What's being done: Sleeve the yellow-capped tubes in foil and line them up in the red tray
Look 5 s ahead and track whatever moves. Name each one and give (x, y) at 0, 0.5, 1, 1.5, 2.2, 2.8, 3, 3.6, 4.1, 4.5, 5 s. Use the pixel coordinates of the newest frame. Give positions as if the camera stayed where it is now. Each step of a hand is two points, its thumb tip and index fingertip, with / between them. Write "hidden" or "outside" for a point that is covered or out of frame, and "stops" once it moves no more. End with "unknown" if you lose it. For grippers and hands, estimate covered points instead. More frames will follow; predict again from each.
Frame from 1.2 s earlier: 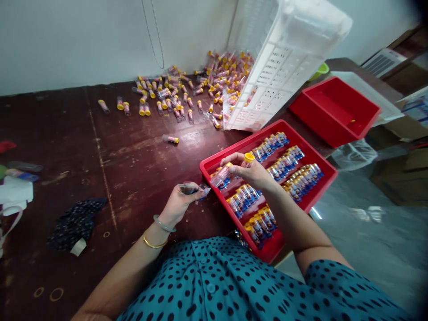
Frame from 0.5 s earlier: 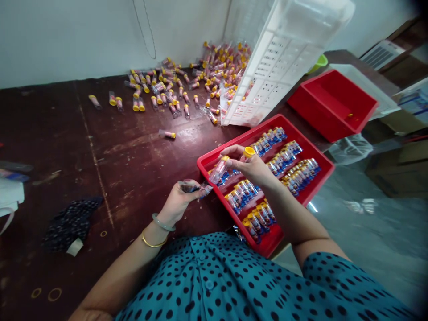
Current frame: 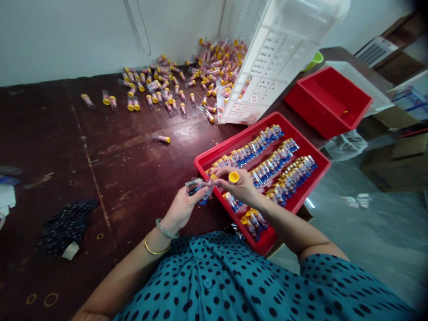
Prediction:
stack of blue foil sleeves: (195, 187) (202, 182) (202, 179) (211, 182) (206, 177) (203, 189) (201, 188) (206, 187) (209, 187) (210, 185) (205, 187)
yellow-capped tube: (211, 183) (214, 185) (216, 179) (245, 160) hidden hidden hidden hidden hidden hidden hidden
yellow-capped tube: (233, 179) (239, 189) (227, 199) (257, 150) (238, 160) (233, 159) (231, 167) (223, 177) (221, 186) (220, 185) (248, 147)
left hand: (210, 189)/(209, 183) (217, 184)/(215, 178) (216, 176)/(216, 173) (224, 176)/(222, 176) (225, 179)/(217, 178) (217, 193)/(210, 194) (217, 196)/(206, 195) (221, 189)/(220, 185) (224, 187)/(224, 183) (224, 186)/(223, 184) (216, 183)/(218, 182)
right hand: (214, 184)/(216, 180) (219, 192)/(218, 176) (218, 201)/(222, 169) (249, 147)/(247, 158) (233, 166)/(230, 164) (235, 162)/(232, 159) (239, 162)/(236, 152) (226, 179)/(225, 172) (223, 187)/(222, 185) (222, 187)/(221, 185) (248, 145)/(249, 133)

